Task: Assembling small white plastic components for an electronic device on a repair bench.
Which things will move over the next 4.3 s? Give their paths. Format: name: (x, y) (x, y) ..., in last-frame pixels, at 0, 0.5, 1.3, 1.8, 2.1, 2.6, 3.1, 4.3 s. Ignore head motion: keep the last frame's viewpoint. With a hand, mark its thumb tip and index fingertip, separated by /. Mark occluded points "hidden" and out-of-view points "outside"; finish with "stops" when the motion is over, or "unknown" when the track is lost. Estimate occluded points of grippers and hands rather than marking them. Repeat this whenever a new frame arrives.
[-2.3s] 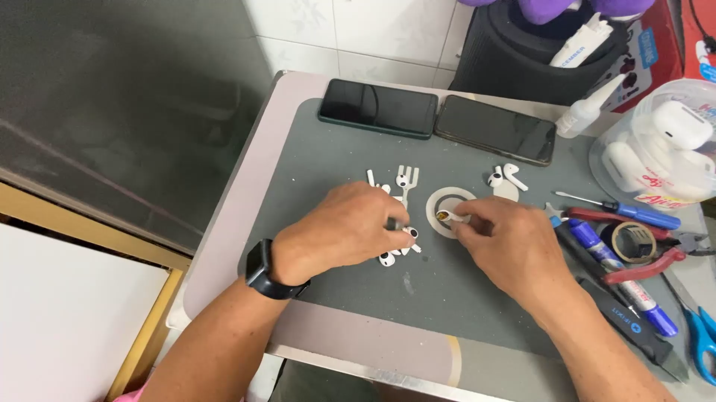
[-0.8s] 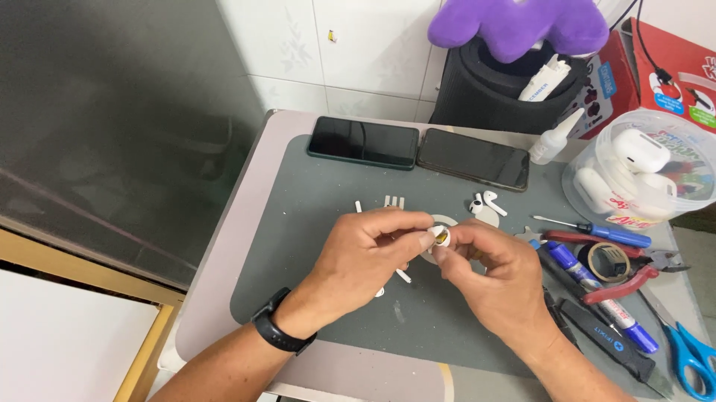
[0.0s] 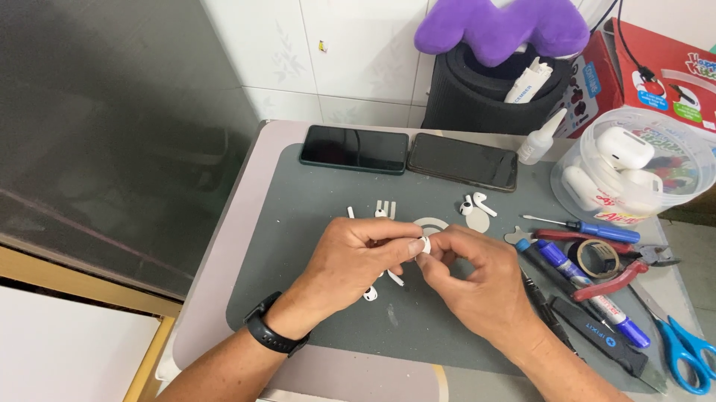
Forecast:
white earbud: (424, 245) (428, 239) (426, 240) (434, 239) (431, 248) (422, 240) (423, 240) (509, 172)
left hand: (419, 245)/(425, 236) (416, 245)/(425, 235) (420, 241)/(428, 239) (422, 237)/(436, 226) (432, 259)/(446, 233) (423, 246)/(432, 232) (423, 255)/(432, 229) (360, 194)/(370, 178)
right hand: (425, 255)/(433, 268) (433, 250)/(437, 264) (424, 249)/(424, 256) (435, 251)/(424, 257) (439, 250)/(430, 270) (439, 240)/(425, 261) (438, 246)/(426, 243) (519, 183)/(509, 194)

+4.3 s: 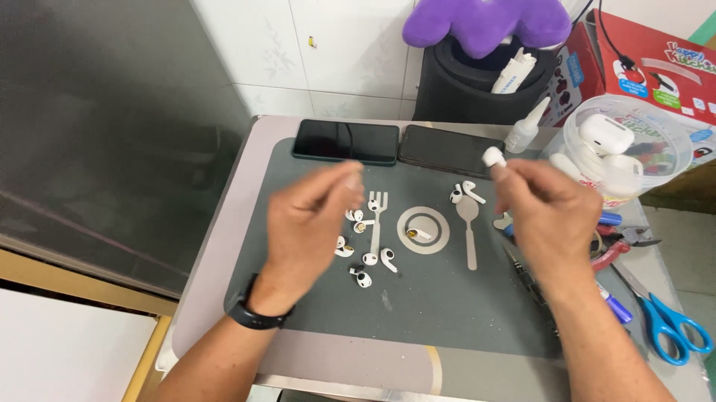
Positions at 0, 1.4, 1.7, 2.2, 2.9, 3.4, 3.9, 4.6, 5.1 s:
white earbud: (493, 157) (465, 186) stops
white earbud: (354, 214) hidden (410, 229) (411, 215) (415, 218) (417, 223) (415, 224) (419, 230) (428, 241)
left hand: (350, 182)/(358, 166) (344, 199)/(336, 218) (409, 220)/(418, 214) (392, 207)/(404, 193) (407, 227)/(413, 206) (410, 232)/(420, 215) (410, 228)/(416, 221) (410, 222)/(419, 231) (417, 226)/(429, 238)
right hand: (502, 168)/(494, 179) (417, 233)/(410, 224) (404, 244)/(405, 222) (421, 228)/(407, 228) (422, 229)/(407, 233) (422, 235)/(415, 247) (419, 237)/(420, 262) (417, 235)/(421, 270) (426, 237)/(412, 264)

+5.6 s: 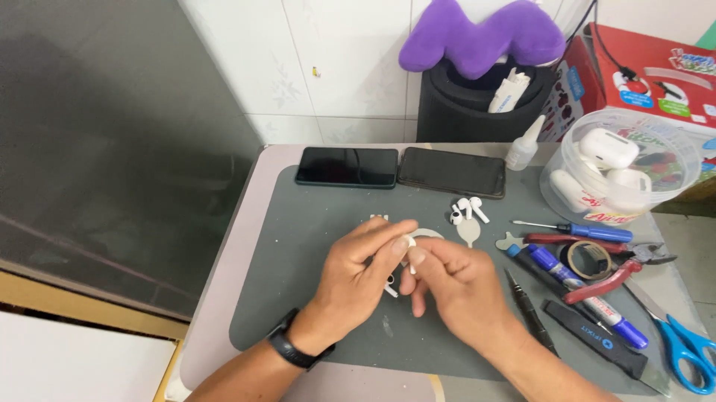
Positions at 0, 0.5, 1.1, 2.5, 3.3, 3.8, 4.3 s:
white earbud: (411, 248) (409, 254) (409, 270) (414, 239) (413, 250) (409, 253) (409, 258)
left hand: (401, 242)/(416, 227) (402, 259)/(410, 239) (405, 279)/(411, 256) (406, 242)/(416, 224) (404, 248)/(420, 241) (404, 252)/(418, 245) (402, 255)/(417, 248)
right hand: (413, 251)/(397, 273) (415, 260)/(409, 291) (412, 268)/(403, 302) (420, 244)/(405, 267) (417, 256)/(404, 281) (413, 263)/(399, 289) (411, 265)/(403, 303)

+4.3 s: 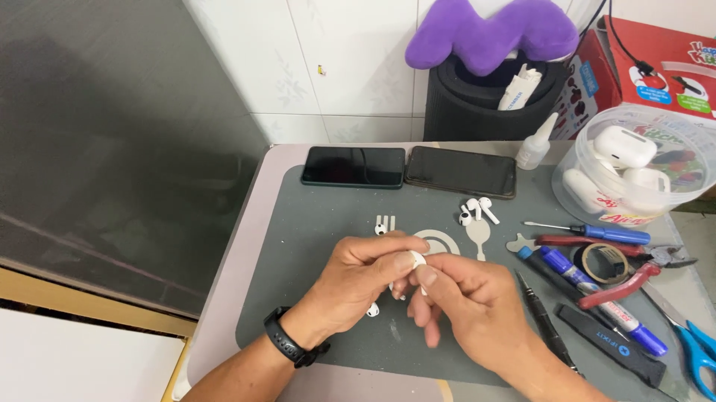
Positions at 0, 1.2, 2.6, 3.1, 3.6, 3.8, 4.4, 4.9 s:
white earbud: (418, 262) (418, 265) (426, 267) (423, 261) (418, 267) (414, 267) (473, 218) (484, 219)
left hand: (410, 259)/(427, 252) (413, 251)/(409, 270) (428, 273)/(424, 268) (422, 266)/(436, 259) (405, 258)/(419, 260) (400, 261)/(414, 270) (338, 197)/(344, 183) (354, 229)/(360, 234)
right hand: (420, 270)/(412, 309) (423, 268)/(420, 268) (439, 255)/(440, 300) (438, 258)/(433, 281) (430, 264)/(425, 282) (425, 261)/(430, 296) (481, 212)/(477, 227) (478, 211)/(468, 208)

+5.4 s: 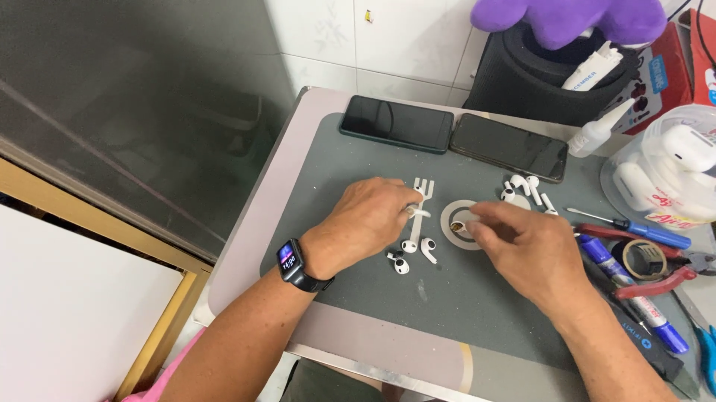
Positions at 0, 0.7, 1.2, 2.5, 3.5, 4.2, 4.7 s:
open white earbud body: (418, 212) (431, 208) (416, 210) (461, 218) (477, 210) stops
left hand: (404, 208)/(400, 220) (416, 203)/(442, 200) (409, 210)/(417, 212) (454, 226)/(481, 205) (435, 208)/(443, 204) (452, 201)/(465, 205) (452, 204)/(467, 206)
right hand: (474, 226)/(473, 213) (491, 206)/(491, 196) (469, 229)/(469, 216) (472, 218)/(467, 211) (492, 208)/(483, 203) (494, 209)/(487, 205) (492, 211)/(481, 205)

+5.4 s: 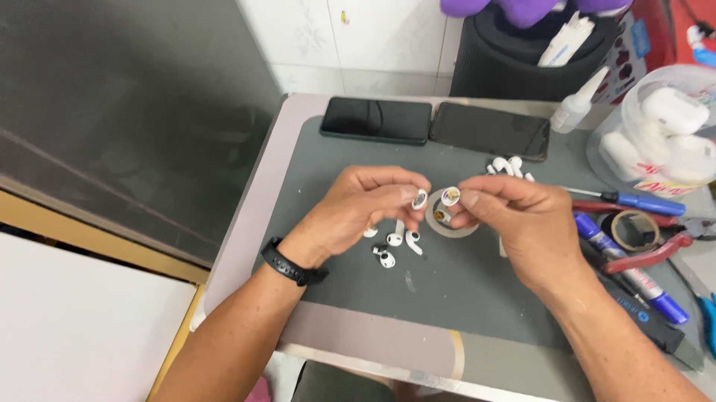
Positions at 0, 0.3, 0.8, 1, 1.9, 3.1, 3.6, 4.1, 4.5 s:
open white earbud body: (451, 197) (447, 202) (445, 203) (447, 204) (434, 212) (448, 206) (445, 203) (446, 199) (449, 192)
white earbud cap: (420, 200) (385, 197) (387, 202) stops
white earbud cap: (394, 239) (394, 239) (395, 238) (399, 236) (426, 201) (437, 204) (435, 200) (434, 199) (371, 166)
left hand: (415, 192)/(430, 192) (376, 200)/(365, 208) (392, 241)/(392, 243) (384, 237)/(373, 245) (419, 214)/(430, 194) (433, 213)/(451, 194) (431, 208)/(443, 191) (430, 207)/(443, 193) (366, 171)/(376, 164)
right hand: (464, 195)/(456, 190) (459, 199)/(451, 198) (457, 201)/(452, 196) (459, 202)/(452, 198) (450, 217)/(440, 209) (450, 212)/(444, 199) (447, 222)/(438, 197) (452, 217)/(444, 193) (459, 209)/(449, 188)

